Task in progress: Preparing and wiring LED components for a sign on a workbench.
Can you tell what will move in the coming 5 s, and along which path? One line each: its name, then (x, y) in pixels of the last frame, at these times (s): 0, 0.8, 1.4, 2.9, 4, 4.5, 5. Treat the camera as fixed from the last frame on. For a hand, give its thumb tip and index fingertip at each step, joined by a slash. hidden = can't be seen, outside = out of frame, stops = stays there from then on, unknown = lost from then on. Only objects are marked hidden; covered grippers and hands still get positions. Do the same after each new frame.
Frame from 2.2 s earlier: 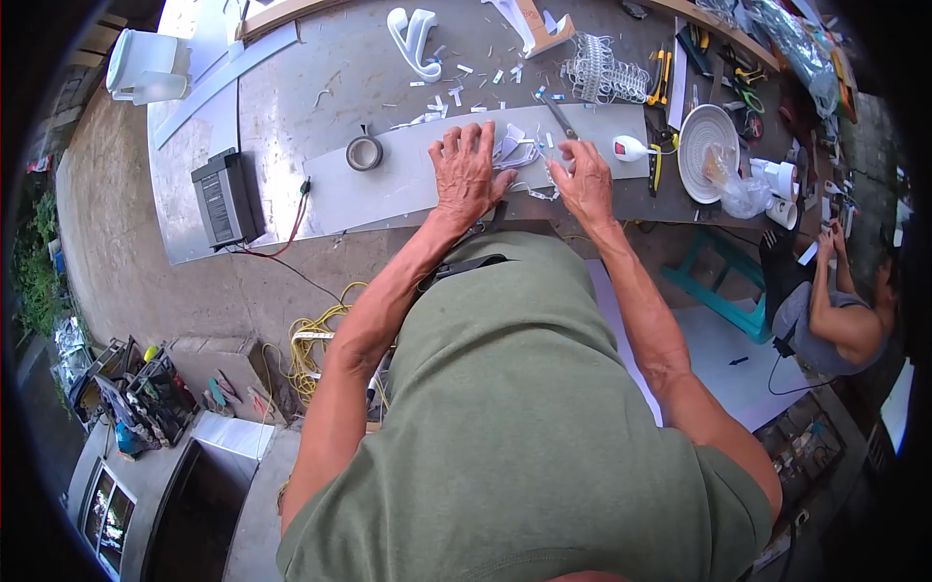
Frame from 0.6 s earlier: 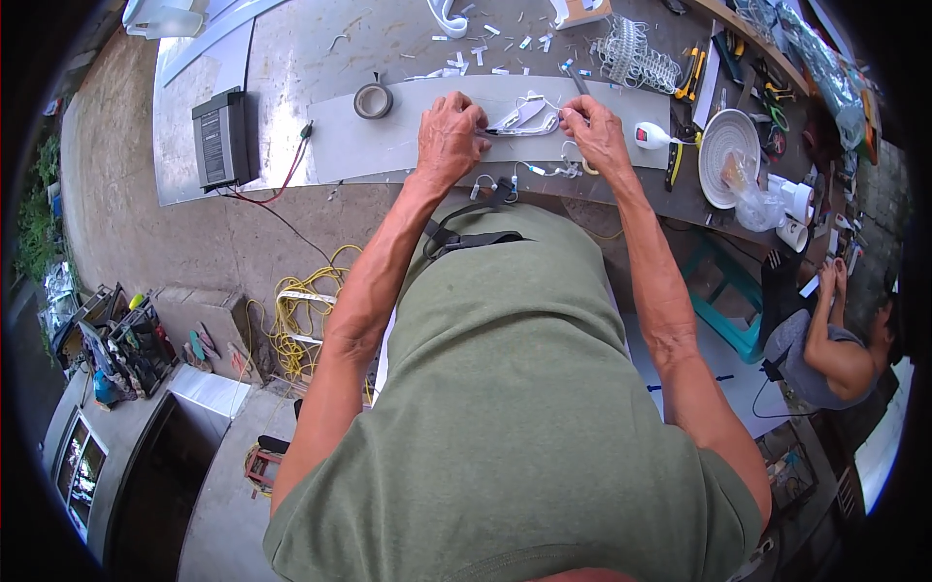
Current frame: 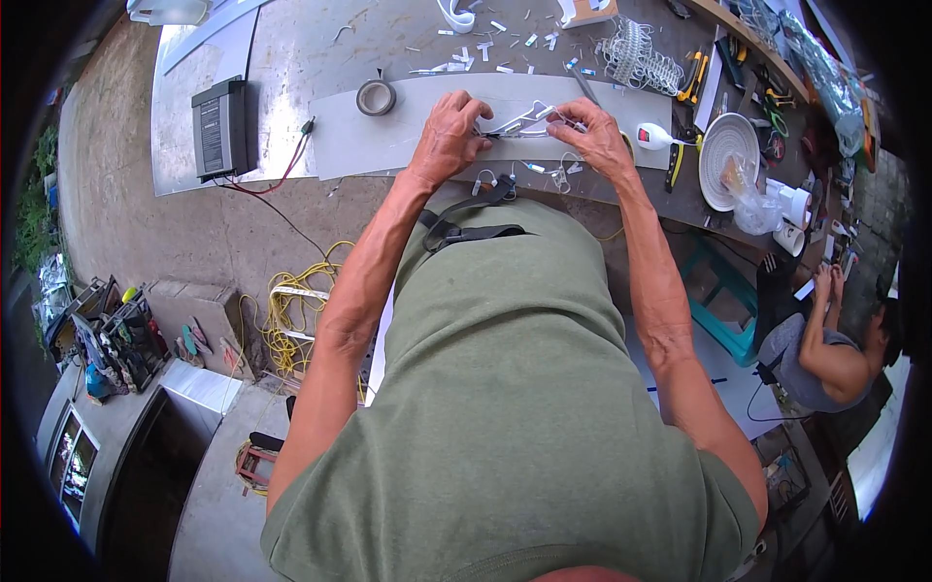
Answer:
white hollow sign letter with LEDs: (521, 125) (501, 109) (516, 117) (490, 116) (471, 108) stops
short string of white LED modules: (561, 160) (557, 150) (561, 127) (557, 131) (541, 108) (542, 112) (539, 121)
cream-handled scissors: (591, 97) (591, 97) (591, 97) (613, 127) (612, 128) (564, 131) (553, 119)
left hand: (486, 144)/(488, 119) (459, 124)/(459, 95) (514, 106)/(513, 89) (511, 90)/(506, 84) (479, 65)/(479, 66) (486, 72)/(487, 68) (485, 73)/(487, 68)
right hand: (550, 128)/(552, 119) (539, 104)/(539, 92) (538, 96)/(540, 92) (611, 178)/(612, 172) (605, 155)/(615, 151) (562, 161)/(555, 156) (571, 152)/(561, 147)

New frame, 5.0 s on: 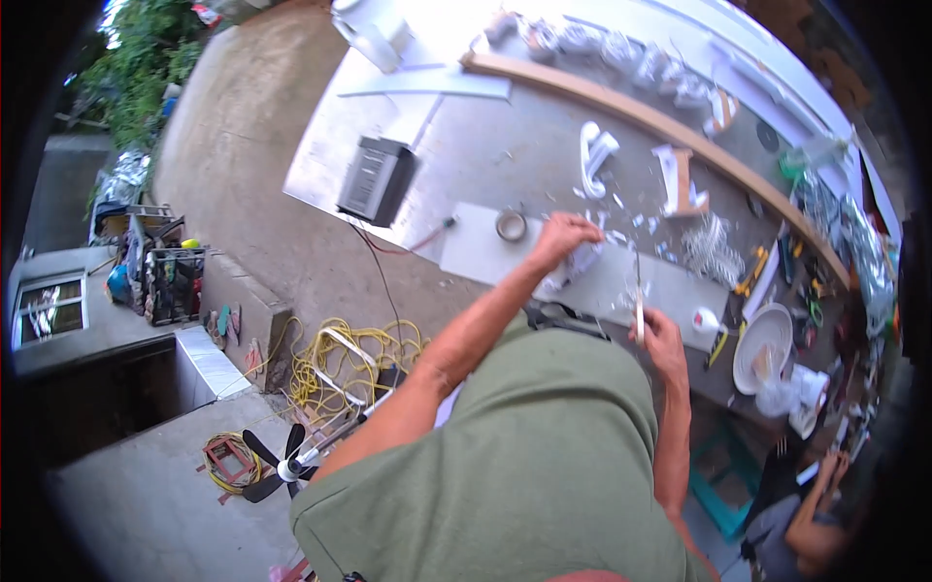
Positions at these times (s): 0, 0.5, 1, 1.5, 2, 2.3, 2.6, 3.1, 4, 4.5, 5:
short string of white LED modules: (623, 291) (630, 292) (627, 284) (626, 283) (630, 283) (648, 283) (626, 281) (626, 284) (625, 281) stops
cream-handled scissors: (639, 298) (658, 300) (677, 298) (680, 290) (686, 316) (686, 316) (686, 316) (678, 293) (651, 302) (643, 286) (637, 282)
right hand: (639, 322)/(632, 316) (651, 316)/(647, 310) (664, 319)/(674, 312) (668, 303)/(673, 298) (629, 262)/(630, 244) (650, 259)/(642, 254) (656, 271)/(661, 260) (662, 324)/(679, 317) (642, 315)/(625, 326) (633, 294)/(617, 307) (630, 294)/(617, 305)

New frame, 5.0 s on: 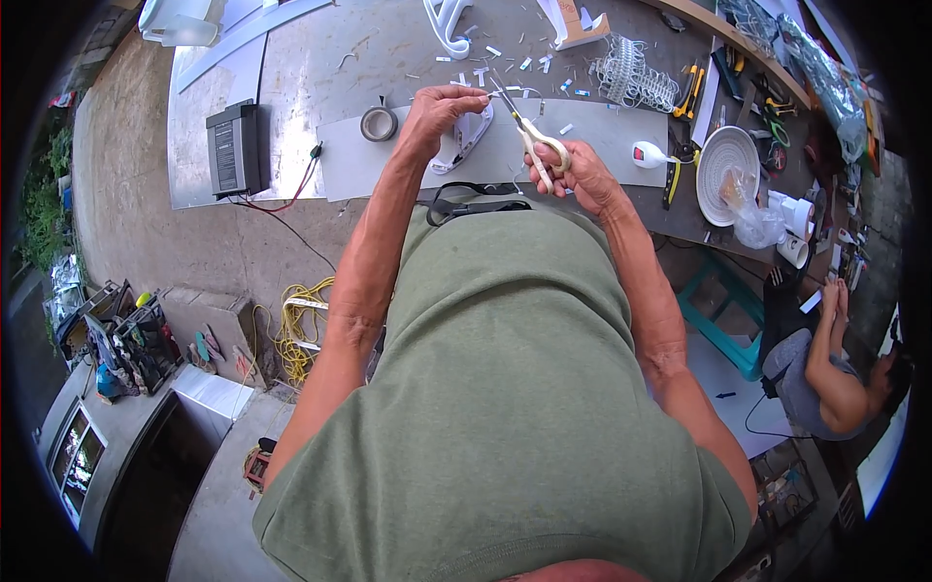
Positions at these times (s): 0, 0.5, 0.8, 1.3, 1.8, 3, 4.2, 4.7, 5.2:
white hollow sign letter with LEDs: (467, 135) (466, 139) (466, 140) (465, 139) (466, 135) (478, 126) (478, 148) stops
short string of white LED modules: (533, 125) (535, 124) (534, 124) (534, 123) (534, 139) (532, 153) (526, 158) (523, 161) (520, 166)
cream-handled scissors: (524, 128) (521, 129) (522, 129) (522, 128) (547, 121) (591, 127) stops
left hand: (484, 104)/(485, 97) (490, 109)/(493, 97) (490, 109)/(494, 97) (489, 110)/(493, 98) (482, 98)/(486, 90) (482, 112)/(483, 97) (480, 117)/(480, 115) (486, 114)/(480, 105) (484, 120)/(479, 113)
right hand: (539, 145)/(531, 161) (534, 146)/(528, 163) (534, 146)/(527, 163) (533, 146)/(527, 164) (545, 149)/(551, 148) (508, 108)/(510, 100) (489, 106)/(485, 106) (491, 108)/(491, 106) (488, 114)/(490, 114)

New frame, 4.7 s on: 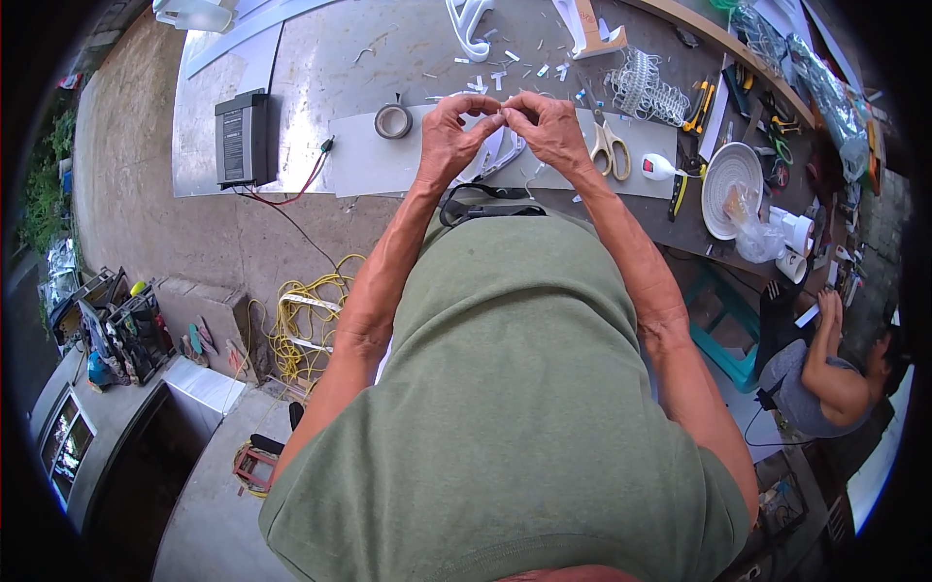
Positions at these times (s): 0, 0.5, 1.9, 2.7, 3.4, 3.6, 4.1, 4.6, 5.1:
white hollow sign letter with LEDs: (499, 153) (497, 156) (504, 131) stops
short string of white LED modules: (539, 167) (536, 171) (554, 147) stops
left hand: (502, 118)/(496, 109) (499, 124)/(494, 117) (478, 119)/(473, 118) (493, 142)/(479, 107) (314, 361)/(399, 396) outside outside outside outside
right hand: (507, 113)/(506, 110) (504, 118)/(505, 118) (515, 126)/(512, 130) (566, 149)/(557, 141) (551, 332)/(547, 326) (527, 354)/(524, 347) (559, 406)/(559, 398) (554, 571)/outside (584, 549)/(589, 557)

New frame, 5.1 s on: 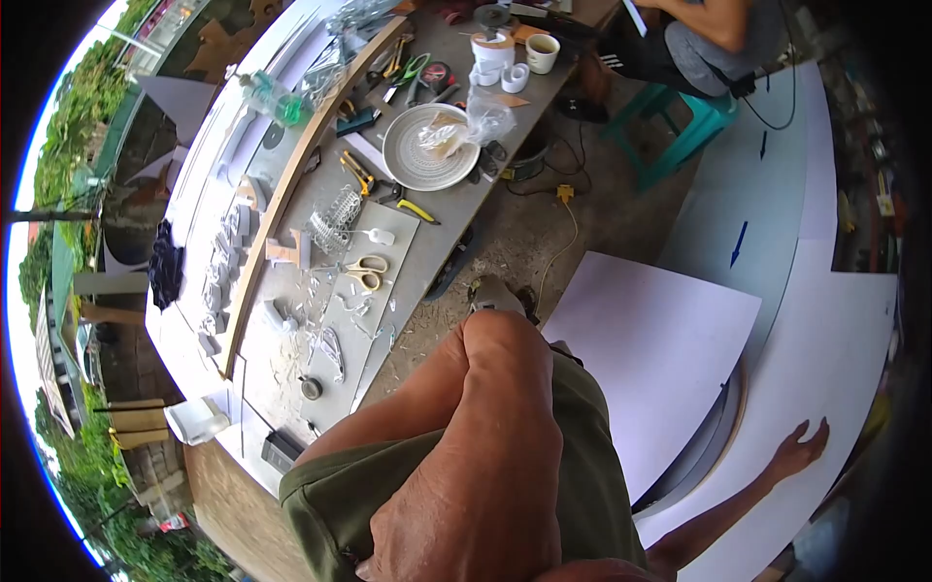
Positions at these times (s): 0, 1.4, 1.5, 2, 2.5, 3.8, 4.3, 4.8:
tangled bundle of pale thin wire: hidden (342, 95) (343, 98) (226, 71) (195, 335) (262, 366) (265, 377) (274, 358)
left hand: outside (379, 392)/(411, 333) (399, 328)/(414, 283) (304, 259)/(301, 243) (234, 375)/(230, 343) (238, 350)/(266, 361) (245, 368)/(229, 356) (250, 381)/(250, 382)
right hand: (811, 422)/(825, 419) (345, 96)/(328, 81) (348, 99)/(335, 89) (221, 12)/(229, 24) (177, 292)/(189, 303) (225, 361)/(230, 355) (236, 364)/(249, 357) (255, 354)/(263, 350)

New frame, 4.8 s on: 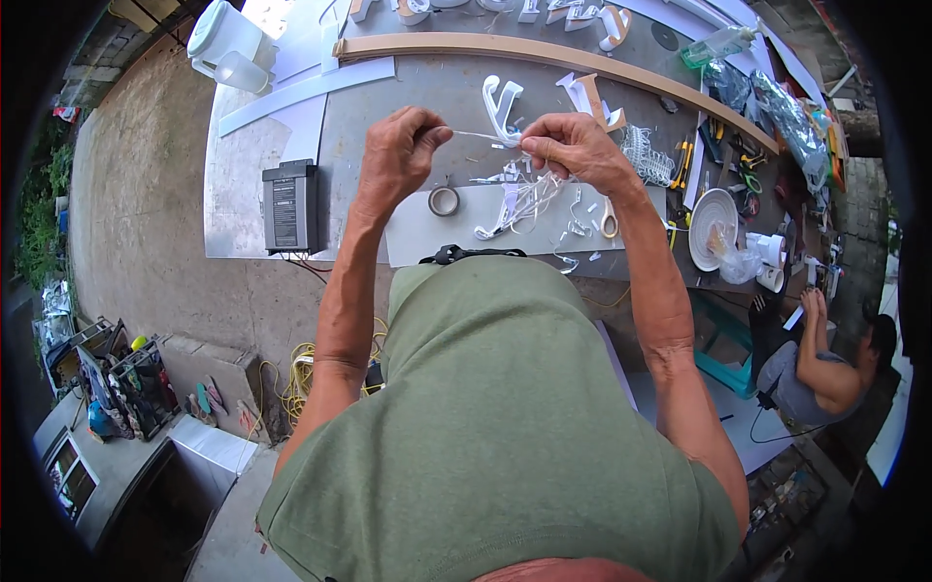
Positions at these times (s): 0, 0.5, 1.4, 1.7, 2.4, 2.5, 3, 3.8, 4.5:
cream-handled scissors: (609, 212) (609, 212) (609, 212) (609, 212) (610, 203) (610, 203) (607, 212) (612, 240) (612, 240)
tangled bundle of pale thin wire: (542, 183) (544, 164) (534, 172) (542, 167) (545, 158) (546, 158) (543, 159) (537, 154) (528, 165)
left hand: (448, 134)/(440, 131) (392, 161)/(386, 167) (492, 145)/(484, 138) (511, 133)/(499, 135) (458, 88)/(459, 91) (462, 88)/(463, 90) (484, 108)/(483, 114) (501, 110)/(513, 119) (503, 94)/(509, 101)
right hand: (524, 145)/(521, 146) (552, 142)/(553, 144) (499, 139)/(503, 137) (513, 131)/(515, 126) (613, 224)/(621, 216) (612, 224)/(620, 217) (614, 227)/(619, 224) (511, 143)/(505, 149) (504, 163)/(495, 171)

